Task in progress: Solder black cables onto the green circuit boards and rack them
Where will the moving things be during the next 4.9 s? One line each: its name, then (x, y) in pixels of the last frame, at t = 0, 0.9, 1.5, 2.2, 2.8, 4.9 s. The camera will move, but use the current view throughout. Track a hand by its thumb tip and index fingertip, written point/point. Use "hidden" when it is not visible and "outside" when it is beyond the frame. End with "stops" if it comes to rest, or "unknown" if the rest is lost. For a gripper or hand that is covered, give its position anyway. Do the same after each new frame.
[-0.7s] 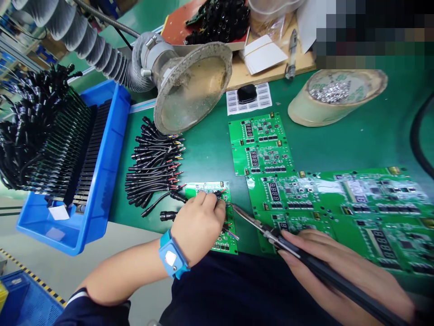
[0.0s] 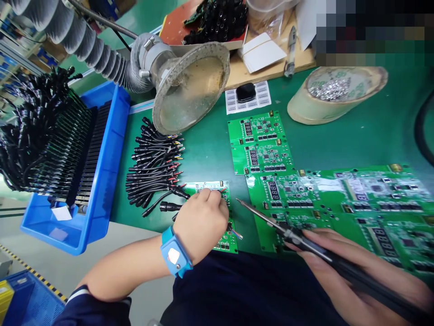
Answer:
black cable: (195, 197) (199, 192) (202, 191) (202, 191) hidden (193, 187)
black cable: hidden hidden hidden hidden (226, 216) (191, 231)
left hand: (220, 205)/(219, 206) (222, 206)/(222, 201) (220, 206)/(225, 200) (218, 205)/(222, 200) (244, 214)/(238, 192) (220, 231)/(223, 217)
right hand: (304, 250)/(306, 232) (296, 242)/(299, 235) (291, 246)/(294, 236) (305, 250)/(313, 244) unknown

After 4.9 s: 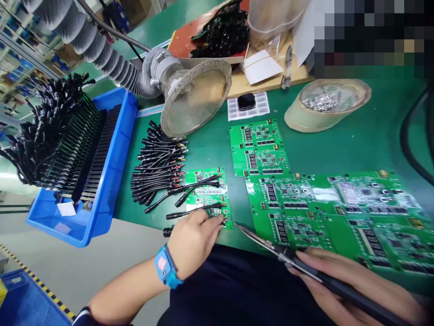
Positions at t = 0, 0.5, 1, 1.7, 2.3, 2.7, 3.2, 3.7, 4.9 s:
black cable: (192, 227) (194, 226) (194, 226) (194, 226) (194, 226) (193, 224) (194, 219) stops

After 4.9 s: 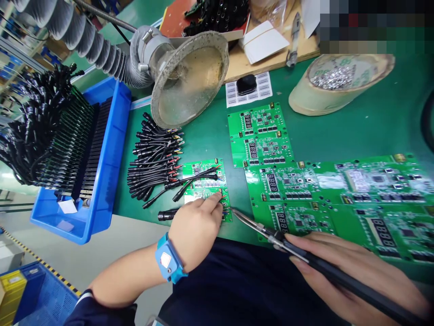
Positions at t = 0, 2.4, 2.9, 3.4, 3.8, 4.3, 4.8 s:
soldering iron: (319, 264) hidden outside (423, 257) (419, 259) (416, 257) (416, 257)
black cable: hidden (152, 179) (236, 171) (239, 169) stops
left hand: (218, 213)/(220, 207) (171, 181)/(186, 161) (277, 179)/(271, 169) (278, 176)/(272, 170) stops

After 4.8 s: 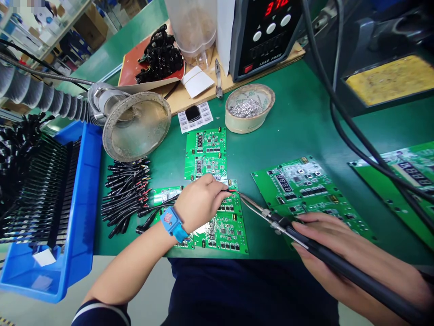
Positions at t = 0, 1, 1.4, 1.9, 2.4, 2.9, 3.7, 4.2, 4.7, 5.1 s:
soldering iron: (319, 251) (318, 255) (313, 260) (315, 253) (315, 253) (317, 251) (336, 250) (340, 266) (343, 279) (341, 283)
black cable: hidden hidden hidden hidden hidden hidden hidden (181, 188) (205, 227) (207, 227)
left hand: (230, 194)/(227, 188) (228, 194)/(228, 190) (229, 194)/(230, 189) (228, 193)/(228, 190) (229, 193)/(231, 178) (229, 193)/(228, 192) (228, 192)/(228, 190) (200, 191)/(199, 183) (234, 235)/(235, 223) (235, 229)/(231, 230)
right hand: (300, 242)/(291, 227) (293, 244)/(284, 226) (289, 244)/(282, 229) (289, 241)/(284, 222) (286, 239)/(282, 221) (288, 239)/(283, 219) (311, 241)/(310, 234) unknown

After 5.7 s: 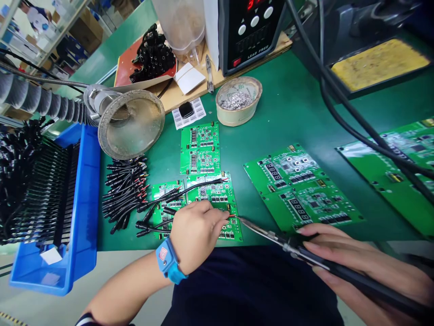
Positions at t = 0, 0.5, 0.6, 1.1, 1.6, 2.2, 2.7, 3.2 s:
right hand: (316, 260)/(310, 249) (314, 263)/(307, 247) (314, 262)/(305, 247) (318, 263)/(315, 248) (314, 259)/(309, 243) (306, 259)/(289, 246) (314, 258)/(307, 242) unknown

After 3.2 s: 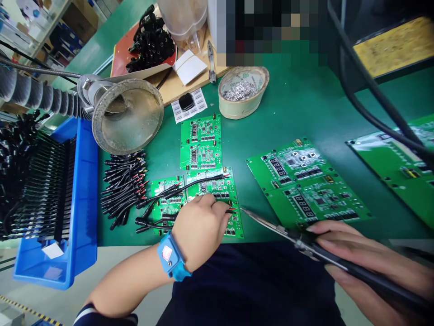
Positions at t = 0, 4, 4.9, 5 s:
soldering iron: hidden (322, 226) (291, 229) (303, 230)
black cable: (201, 215) (172, 210) stops

